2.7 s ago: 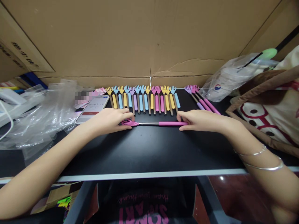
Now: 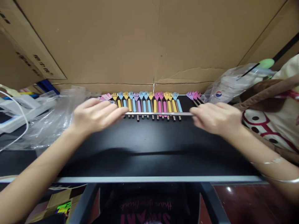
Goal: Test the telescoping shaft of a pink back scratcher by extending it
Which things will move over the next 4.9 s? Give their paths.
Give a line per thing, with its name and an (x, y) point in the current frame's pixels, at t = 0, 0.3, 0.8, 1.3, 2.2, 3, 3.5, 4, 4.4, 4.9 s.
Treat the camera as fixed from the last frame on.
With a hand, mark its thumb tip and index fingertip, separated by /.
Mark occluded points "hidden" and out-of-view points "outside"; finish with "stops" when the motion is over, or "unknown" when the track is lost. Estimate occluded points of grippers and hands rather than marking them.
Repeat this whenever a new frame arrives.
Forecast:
pink telescoping back scratcher: (160, 114) (161, 110) (162, 107) (164, 107) (164, 109) (160, 110) (159, 109) (161, 114) (166, 122) (164, 120)
left hand: (123, 113)/(123, 113) (91, 106)/(86, 111) (91, 107)/(89, 108) (87, 106)/(89, 108) (95, 109)/(96, 108) (83, 109)/(82, 109) (81, 106)/(79, 107) (127, 113)/(124, 114) (154, 123)/(147, 124) (150, 121)/(146, 119)
right hand: (192, 114)/(189, 113) (232, 113)/(233, 109) (235, 111)/(232, 108) (240, 110)/(235, 109) (215, 112)/(217, 115) (227, 115)/(226, 114) (229, 117)/(229, 116) (194, 117)/(193, 117) (176, 124)/(176, 124) (173, 122)/(175, 120)

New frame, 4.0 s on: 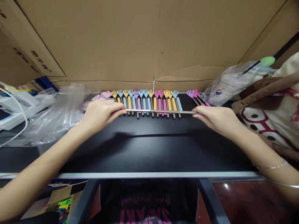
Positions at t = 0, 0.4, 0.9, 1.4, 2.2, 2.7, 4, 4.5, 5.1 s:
pink telescoping back scratcher: (161, 111) (165, 119) (164, 118) (164, 118) (161, 120) (159, 107) (157, 104) (157, 102) (164, 121)
left hand: (127, 111)/(124, 112) (154, 120)/(147, 121) (150, 118)/(146, 116) (152, 117)/(143, 118) (153, 120)/(145, 120) (110, 106)/(104, 108) (76, 103)/(72, 108) (76, 100)/(75, 100) (155, 120)/(144, 122)
right hand: (193, 115)/(193, 115) (176, 122)/(176, 121) (173, 120)/(175, 118) (172, 120)/(174, 120) (162, 121)/(169, 122) (204, 110)/(213, 112) (226, 111)/(234, 111) (232, 106)/(235, 108) (170, 120)/(175, 122)

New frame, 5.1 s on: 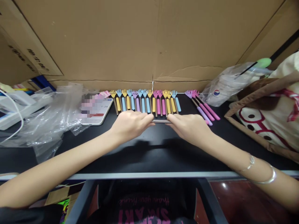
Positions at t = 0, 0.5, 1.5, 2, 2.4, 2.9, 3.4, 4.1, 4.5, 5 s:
pink telescoping back scratcher: (163, 121) (163, 117) (156, 105) (156, 104) (155, 103) (154, 106) (144, 99) (144, 99) (145, 102) (138, 95)
left hand: (154, 121)/(143, 122) (149, 117)/(143, 118) (94, 104)/(93, 107) (82, 110)/(84, 111) (74, 108)/(76, 110) (77, 104)/(79, 103) (60, 92)/(58, 88) (55, 94)/(49, 87) (55, 94)/(57, 95) (27, 83)/(34, 77)
right hand: (168, 121)/(174, 122) (169, 118)/(175, 118) (218, 110)/(221, 113) (227, 108)/(229, 110) (230, 106)/(233, 106) (222, 115)/(227, 116) (229, 116)/(227, 111) (242, 101)/(247, 99) (237, 102)/(239, 98) (235, 97)/(242, 91)

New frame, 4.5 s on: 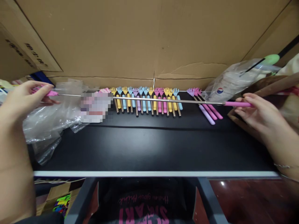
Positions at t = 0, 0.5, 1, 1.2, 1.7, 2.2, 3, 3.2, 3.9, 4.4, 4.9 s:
pink telescoping back scratcher: (146, 100) (139, 92) (143, 95) (143, 96) (145, 98) (146, 98) (148, 98) (148, 97) (153, 99) (162, 114) (165, 117)
left hand: (54, 91)/(56, 92) (25, 79)/(32, 73) (46, 86)/(34, 74) (47, 87)/(32, 77) (53, 90)/(39, 83) (53, 93)/(40, 84) (59, 94)/(46, 85) (56, 91)/(43, 79) (98, 105)/(87, 76) (123, 130)/(123, 96) (135, 119)/(142, 108)
right hand: (242, 101)/(244, 96) (240, 95)/(247, 89) (234, 96)/(240, 93) (234, 96)/(241, 95) (237, 98)/(243, 97) (237, 97)/(242, 95) (241, 100)/(244, 94) (243, 97)/(245, 92) (221, 102)/(214, 89) (201, 117)/(185, 115) (191, 119)/(177, 116)

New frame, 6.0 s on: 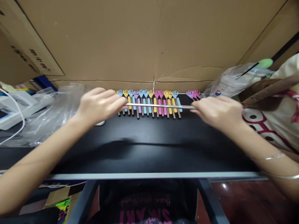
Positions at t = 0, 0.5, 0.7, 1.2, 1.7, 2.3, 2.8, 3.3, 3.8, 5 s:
pink telescoping back scratcher: (160, 106) (160, 102) (158, 101) (159, 102) (159, 101) (160, 104) (160, 103) (161, 101) (160, 99) (164, 121)
left hand: (131, 106)/(119, 108) (99, 100)/(89, 104) (94, 98)/(88, 99) (93, 99)/(88, 98) (96, 99)/(90, 96) (97, 102)/(94, 103) (92, 100)/(87, 102) (82, 97)/(79, 100) (85, 96)/(84, 98) (152, 121)/(146, 121)
right hand: (191, 109)/(196, 112) (219, 105)/(225, 110) (219, 106)/(221, 108) (224, 105)/(226, 107) (227, 104)/(233, 110) (223, 106)/(224, 105) (224, 106)/(227, 107) (232, 102)/(234, 104) (230, 103)/(233, 105) (170, 122)/(175, 122)

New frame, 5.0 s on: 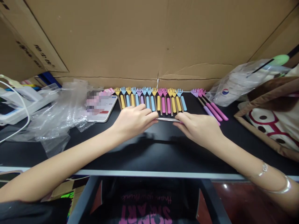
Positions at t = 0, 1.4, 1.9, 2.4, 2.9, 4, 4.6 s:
pink telescoping back scratcher: (168, 119) (163, 98) (166, 102) (168, 112) (171, 120) (161, 103) (161, 101)
left hand: (157, 119)/(149, 119) (80, 97)/(83, 97) (84, 101)/(91, 99) (139, 112)/(135, 112) (159, 120)/(154, 119) (91, 99)/(86, 101) (85, 96)/(81, 97)
right hand: (175, 121)/(180, 121) (242, 106)/(244, 106) (241, 107)/(242, 109) (195, 112)/(196, 114) (175, 120)/(180, 121) (224, 108)/(234, 112) (236, 109)/(242, 112)

